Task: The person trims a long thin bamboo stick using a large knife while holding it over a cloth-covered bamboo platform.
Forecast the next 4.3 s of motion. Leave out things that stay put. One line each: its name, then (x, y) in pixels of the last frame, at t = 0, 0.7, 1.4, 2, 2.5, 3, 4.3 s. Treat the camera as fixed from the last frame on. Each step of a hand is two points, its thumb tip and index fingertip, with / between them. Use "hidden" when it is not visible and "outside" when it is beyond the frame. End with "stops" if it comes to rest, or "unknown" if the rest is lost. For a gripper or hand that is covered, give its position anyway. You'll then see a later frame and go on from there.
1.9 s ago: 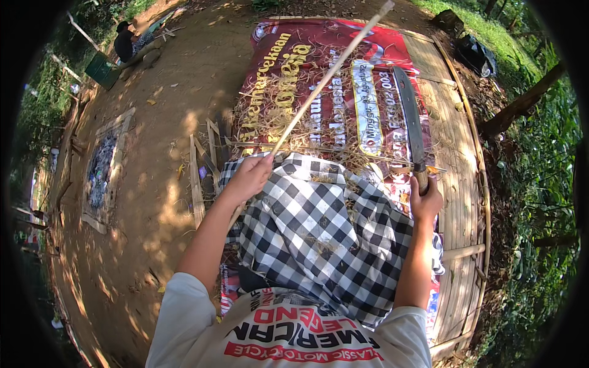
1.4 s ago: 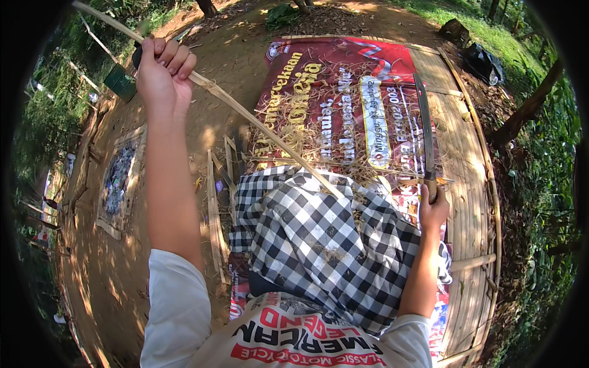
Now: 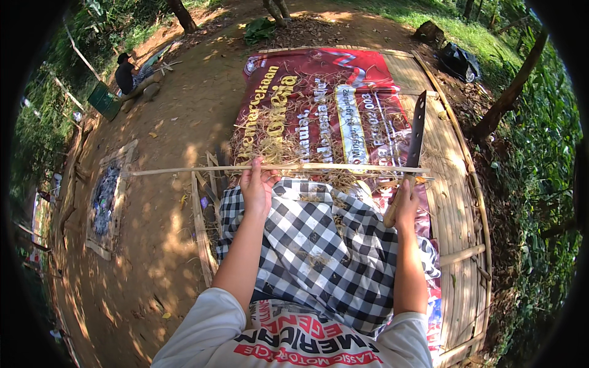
long thin bamboo stick: (287, 167) (296, 192) (324, 221) (340, 214) (321, 196) (315, 205) (314, 204)
large knife with wooden handle: (413, 156) (424, 169) (413, 179) (412, 172) (354, 156) (352, 167) (321, 186)
left hand: (254, 162)/(260, 159) (301, 186)/(305, 182) (335, 216)/(344, 215) (320, 230)/(310, 236) (317, 206)/(308, 218) (294, 230)/(287, 242) (301, 223)/(293, 238)
right hand: (404, 181)/(396, 192) (402, 183)/(400, 189) (386, 192)/(385, 193) (382, 193)/(384, 194) (369, 205)/(376, 194) (380, 205)/(387, 195) (366, 216)/(370, 207)

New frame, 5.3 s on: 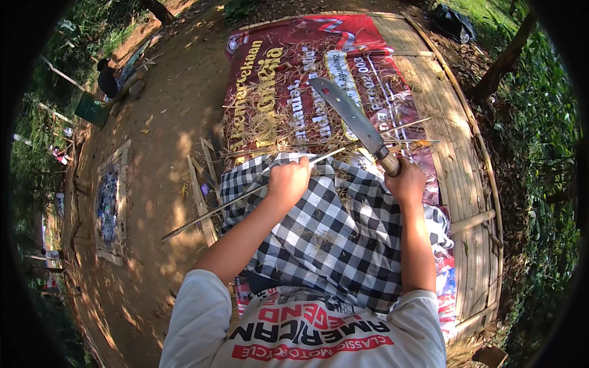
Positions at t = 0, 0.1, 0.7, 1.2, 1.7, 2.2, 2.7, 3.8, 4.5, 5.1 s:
long thin bamboo stick: (294, 169) (294, 170) (304, 183) (302, 173) (301, 196) (300, 196) (299, 186) stops
large knife with wooden handle: (360, 127) (359, 127) (382, 136) (361, 144) (365, 166) (348, 186) (343, 192) (359, 173) (328, 193) (345, 183)
left hand: (309, 168)/(301, 169) (308, 168)/(300, 169) (265, 207)/(255, 215) (261, 214)/(254, 227) (256, 218)/(249, 224) (255, 217)/(249, 223) (254, 214)/(249, 225) (252, 213)/(243, 227) stops
right hand: (391, 170)/(397, 162) (391, 170)/(398, 162) (389, 172)/(396, 163) (363, 193)/(366, 193) (358, 222)/(362, 215) (350, 244)/(352, 239) (349, 252)/(351, 246) (348, 233)/(350, 225) (337, 251)/(338, 245) (340, 241)/(342, 233)

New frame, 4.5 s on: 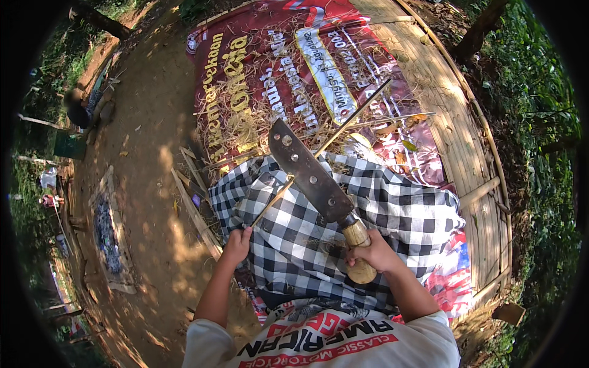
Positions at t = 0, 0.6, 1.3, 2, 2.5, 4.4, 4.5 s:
long thin bamboo stick: (289, 183) (291, 184) (295, 193) (295, 192) (291, 190) (286, 196) (286, 197)
large knife with wooden handle: (329, 196) (345, 181) (377, 163) (368, 166) (372, 167) (337, 201) (328, 211)
right hand: (349, 257)/(349, 250) (350, 246)/(350, 237) (373, 225)/(375, 220) (374, 231)/(376, 223) (370, 238)/(371, 232) (350, 263)/(351, 252) (349, 266)/(349, 256)

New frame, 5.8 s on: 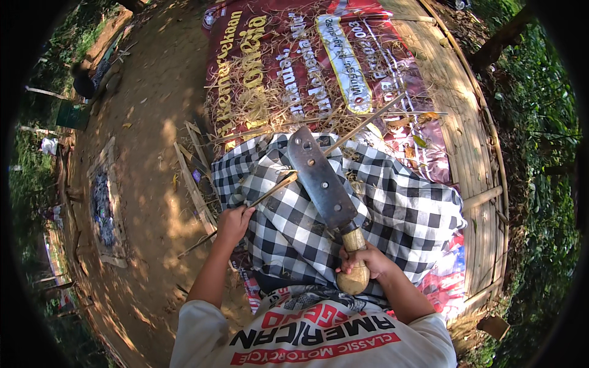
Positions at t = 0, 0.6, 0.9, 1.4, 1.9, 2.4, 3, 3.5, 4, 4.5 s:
large knife with wooden handle: (333, 202) (359, 189) (342, 198) (335, 206) (336, 209) (369, 191) (339, 209) (371, 193) (366, 194) (344, 205)
right hand: (351, 262)/(343, 252) (364, 261)/(359, 255) (348, 258)/(350, 253) (347, 268)/(341, 259) (351, 270)/(342, 264) (366, 255)/(362, 247) (353, 268)/(345, 262) (370, 251)/(364, 248) (360, 256)/(357, 251) (357, 266)/(351, 257)

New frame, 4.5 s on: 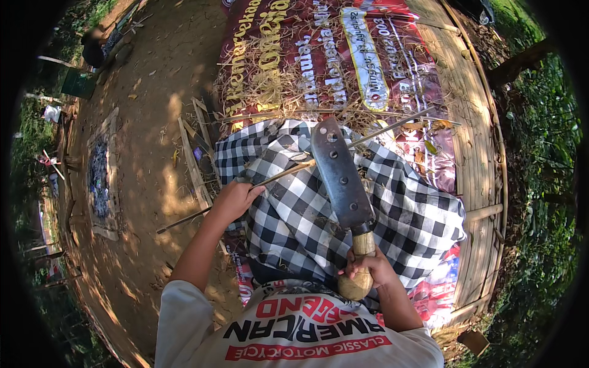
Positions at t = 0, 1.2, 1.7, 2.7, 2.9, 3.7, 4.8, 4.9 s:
long thin bamboo stick: (294, 169) (301, 167) (359, 183) (377, 162) (383, 154) (305, 164) (296, 192) (296, 192)
large knife with wooden handle: (351, 201) (396, 180) (424, 189) (448, 170) (382, 163) (319, 208) (375, 171) (369, 176)
left hand: (264, 187)/(250, 196) (270, 185)/(262, 196) (343, 192)/(340, 216) (351, 189)/(336, 209) (342, 192)/(325, 208) (262, 212)/(259, 215) (262, 213)/(248, 225) (262, 212)/(248, 225)
right hand: (356, 265)/(352, 255) (376, 238)/(377, 234) (380, 255)/(384, 246) (407, 245)/(412, 240) (410, 237)/(422, 226) (378, 239)/(380, 215) (363, 241)/(365, 230) (360, 245)/(362, 236)

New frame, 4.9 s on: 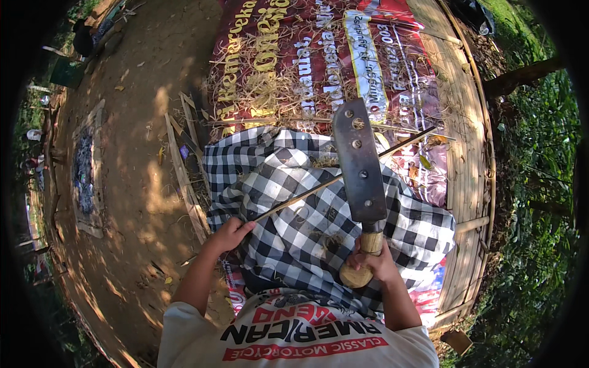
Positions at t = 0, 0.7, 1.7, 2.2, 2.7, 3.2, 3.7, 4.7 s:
large knife with wooden handle: (365, 193) (341, 210) (364, 199) (351, 212) (354, 208) (342, 215) (394, 183) (366, 207)
left hand: (254, 223)/(239, 235) (254, 223)/(238, 235) (255, 224)/(241, 238) (258, 222)/(242, 236) (258, 222)/(243, 235) (260, 224)/(249, 233) (256, 222)/(246, 223) (257, 221)/(245, 222)
right hand: (354, 261)/(356, 251) (347, 278)/(347, 271) (353, 270)/(353, 263) (355, 273)/(354, 265) (350, 273)/(348, 264) (352, 276)/(350, 267) (380, 239)/(381, 233) (364, 266)/(364, 255)

